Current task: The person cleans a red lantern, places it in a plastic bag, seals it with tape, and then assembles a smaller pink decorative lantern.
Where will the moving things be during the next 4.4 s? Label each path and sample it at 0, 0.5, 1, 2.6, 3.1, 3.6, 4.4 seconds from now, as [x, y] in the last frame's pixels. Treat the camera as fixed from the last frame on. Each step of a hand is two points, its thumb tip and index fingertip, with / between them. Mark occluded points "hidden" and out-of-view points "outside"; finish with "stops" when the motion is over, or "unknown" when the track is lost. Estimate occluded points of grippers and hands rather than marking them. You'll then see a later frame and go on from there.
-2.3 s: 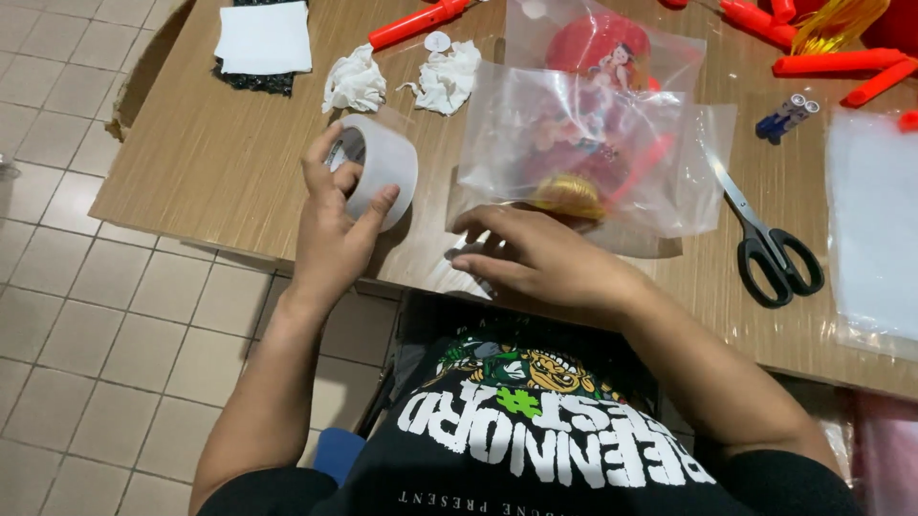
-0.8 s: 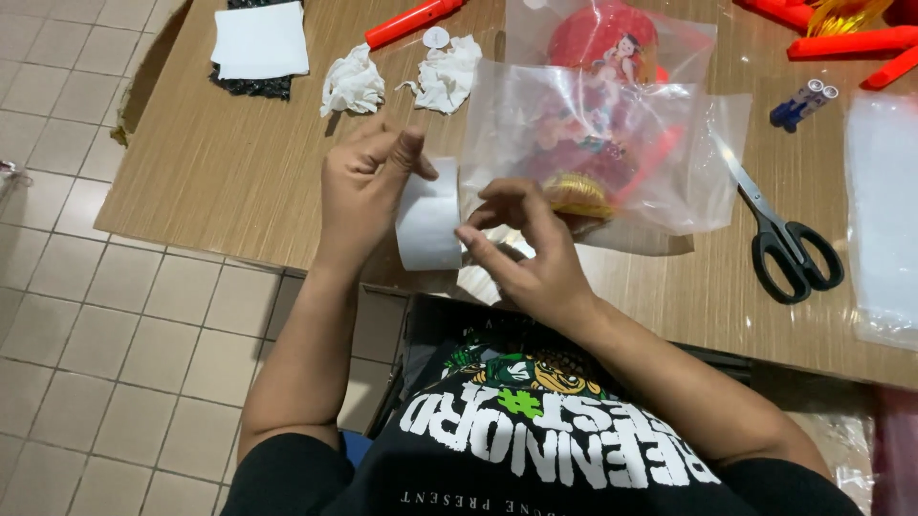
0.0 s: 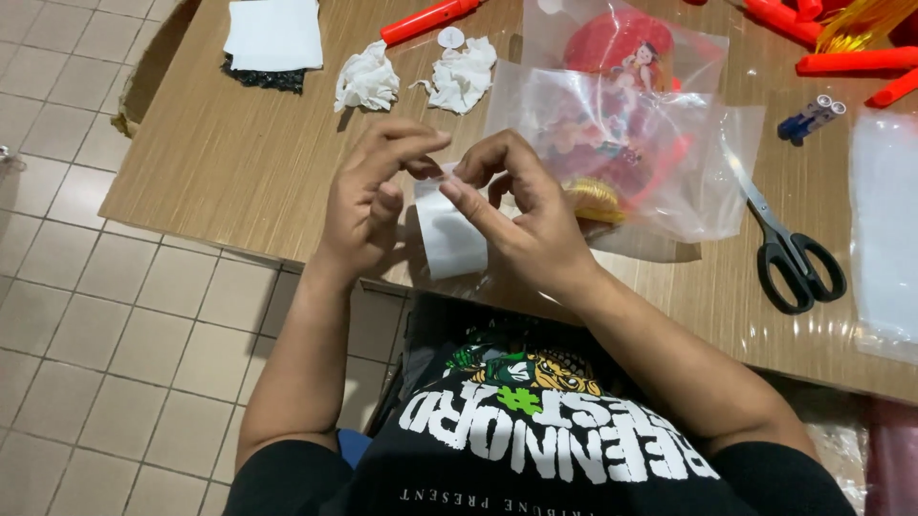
roll of clear tape: [450, 229] [451, 228] [454, 209] [444, 212] [437, 215] stops
black-handled scissors: [777, 238] [777, 238] [777, 238] [890, 175] [639, 170] [579, 161] [574, 170]
left hand: [391, 192]/[443, 129] [393, 239]/[471, 154] [457, 181]/[461, 132] [374, 149]/[467, 135] [349, 138]/[465, 140] [356, 143]/[473, 160] [356, 168]/[401, 63]
right hand: [451, 184]/[465, 177] [441, 180]/[468, 166] [472, 196]/[493, 110] [855, 214]/[883, 200] [673, 233]/[699, 150] [616, 205]/[630, 143] [617, 203]/[616, 154]

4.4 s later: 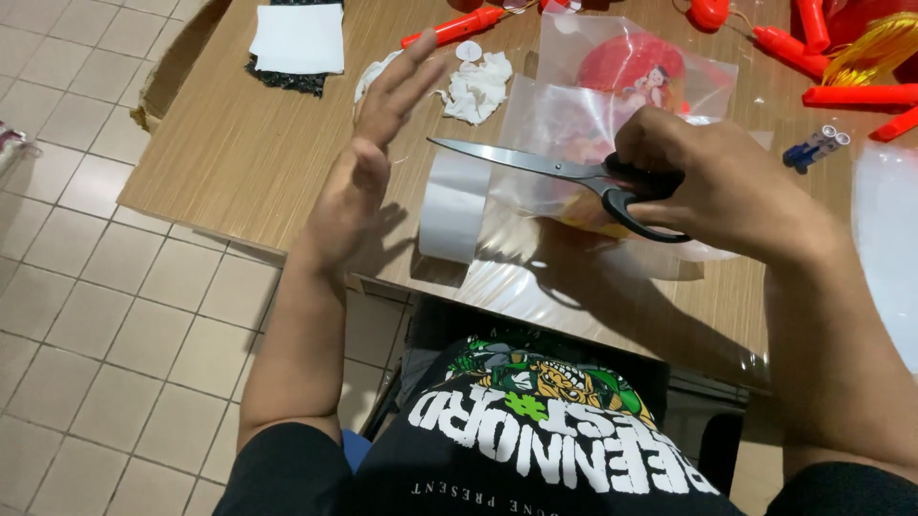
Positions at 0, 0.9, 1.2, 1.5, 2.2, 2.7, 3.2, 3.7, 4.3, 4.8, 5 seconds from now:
roll of clear tape: [455, 206] [406, 177] [381, 159] stops
black-handled scissors: [591, 176] [794, 235] [787, 234] [786, 234] hidden hidden hidden hidden hidden hidden [874, 237]
red lantern in a clear plastic bag: [620, 126] [620, 126] [620, 126] [620, 126] [656, 159] [707, 207] [688, 195] [687, 193] [686, 192] [681, 179] [665, 153]
round white label: hidden hidden hidden hidden [590, 20] [590, 20] [570, 23] [566, 32] [568, 31] hidden hidden
left hand: [386, 158]/[433, 62] [430, 212]/[376, 75] [413, 190]/[369, 63] [450, 159]/[376, 53] [565, 208]/[519, 93] [585, 34]/[570, 7] [561, 37]/outside [565, 36]/outside [562, 36]/[559, 0] unknown
right hand: [630, 212]/[631, 164] [794, 265]/[821, 244] [784, 264]/[802, 242] [783, 269]/[794, 242] [791, 234]/[800, 249] [861, 279]/[880, 298] [813, 273]/[832, 292] [811, 272]/[827, 291] [809, 271]/[827, 288] [799, 257]/[818, 278] [766, 236]/[779, 266]

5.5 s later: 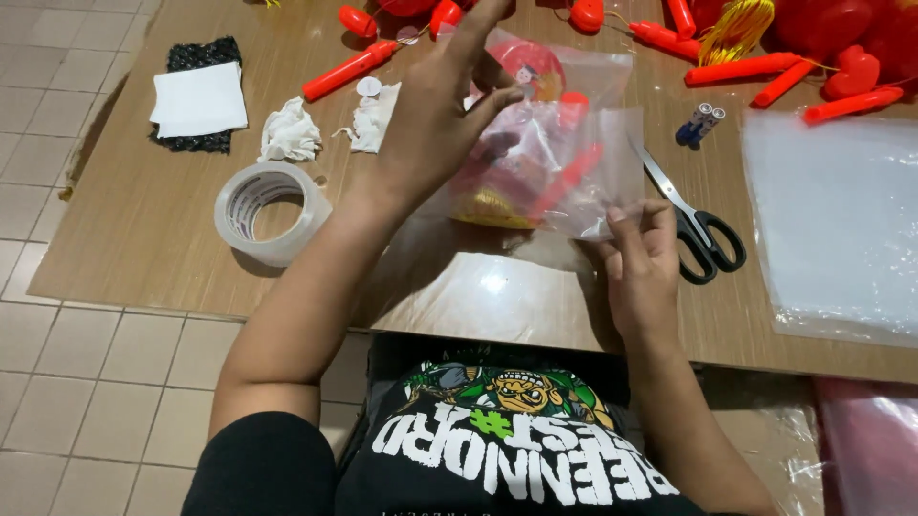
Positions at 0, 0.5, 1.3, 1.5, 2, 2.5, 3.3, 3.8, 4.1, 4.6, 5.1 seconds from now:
red lantern in a clear plastic bag: [528, 143] [514, 140] [499, 140] stops
left hand: [528, 92]/[512, 2] [541, 118]/[538, 72] [474, 99]/[417, 14] [479, 107]/[461, 26] [434, 118]/[513, 55] [395, 82]/[480, 20] [511, 148]/[501, 140] [492, 131]/[502, 144] [486, 129]/[501, 140] [480, 127]/[499, 141] [480, 122]/[499, 134]
right hand: [616, 214]/[631, 215] [633, 155]/[654, 144] [522, 118]/[522, 103] [525, 116]/[521, 105] [521, 82]/[525, 44] [524, 87]/[533, 80] [537, 97]/[548, 69] [522, 117]/[519, 90] [512, 120]/[514, 94] [513, 132]/[512, 88] [517, 129]/[500, 100]

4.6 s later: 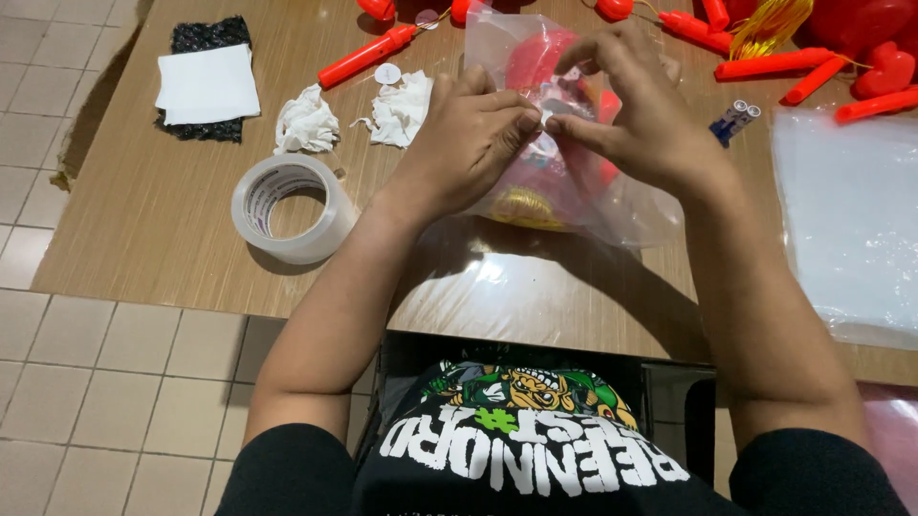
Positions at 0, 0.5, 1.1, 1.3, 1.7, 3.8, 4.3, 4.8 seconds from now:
left hand: [535, 123]/[542, 135] [536, 117]/[542, 128] [528, 108]/[544, 139] [556, 142]/[568, 126] [478, 108]/[453, 69] [533, 205]/[527, 133] [521, 148]/[508, 104] [515, 143]/[506, 100]
right hand: [556, 127]/[558, 79] [562, 123]/[542, 92] [576, 180]/[567, 91] [623, 152]/[634, 85] [706, 189]/[702, 159] outside [813, 250]/[838, 217] unknown

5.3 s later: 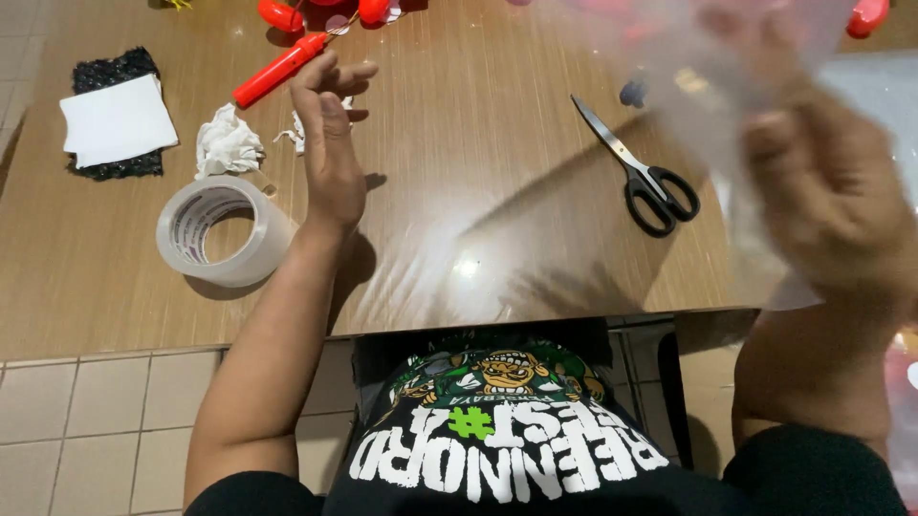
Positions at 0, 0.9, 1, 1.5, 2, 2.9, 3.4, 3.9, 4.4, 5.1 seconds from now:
empty clear plastic bag: [732, 86] [480, 166] [489, 172] [471, 153] stops
crumpled white tissue: [300, 129] [300, 129] [300, 129] [312, 122] [313, 141] [223, 69] stops
round white label: [303, 87] [303, 87] [303, 87] [303, 87] [303, 87] [299, 93] [297, 96] [297, 119] stops
left hand: [325, 102]/[335, 61] [464, 260]/[471, 220] [469, 265]/[476, 224] [465, 266]/[457, 237] [464, 276]/[463, 243] [460, 280]/[467, 236] [451, 264]/[458, 233] [436, 218]/[461, 199] [450, 214]/[460, 194] [456, 208]/[462, 189]
right hand: [687, 149]/[636, 87] [494, 213]/[493, 194] [497, 197]/[501, 185] [327, 144]/[315, 101] [319, 141]/[303, 141] [276, 72]/[273, 58] [300, 103]/[297, 87] [379, 67]/[370, 40] outside outside

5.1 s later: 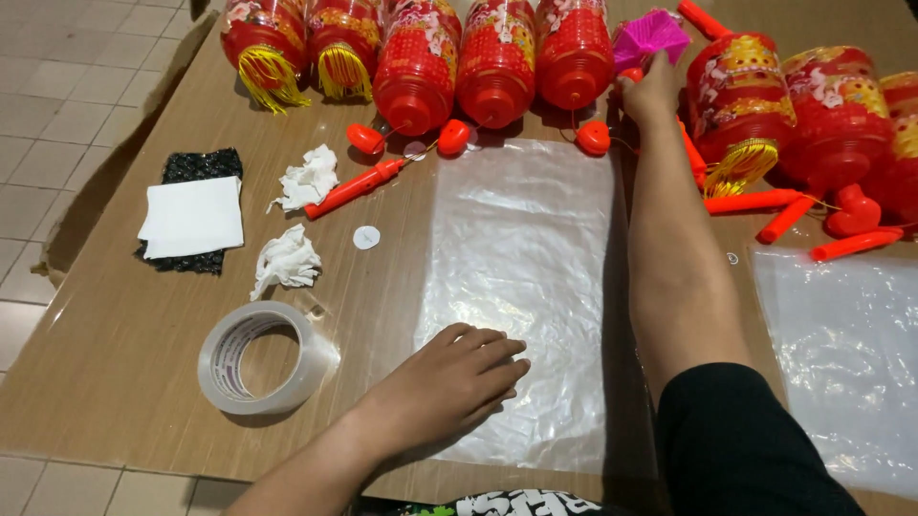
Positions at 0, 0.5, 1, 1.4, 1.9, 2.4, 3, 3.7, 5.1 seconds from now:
small red lantern with pink roof: [650, 40] [617, 72] [552, 137] [471, 306] [476, 296] [509, 316] [543, 294] [557, 267] [553, 293]
left hand: [511, 392]/[521, 370] [505, 389]/[520, 368] [463, 317]/[450, 270] [490, 360]/[398, 255] [491, 341]/[402, 263] [518, 378]/[436, 274] [489, 342]/[460, 286] [472, 305]/[466, 272] [363, 190]/[340, 218]

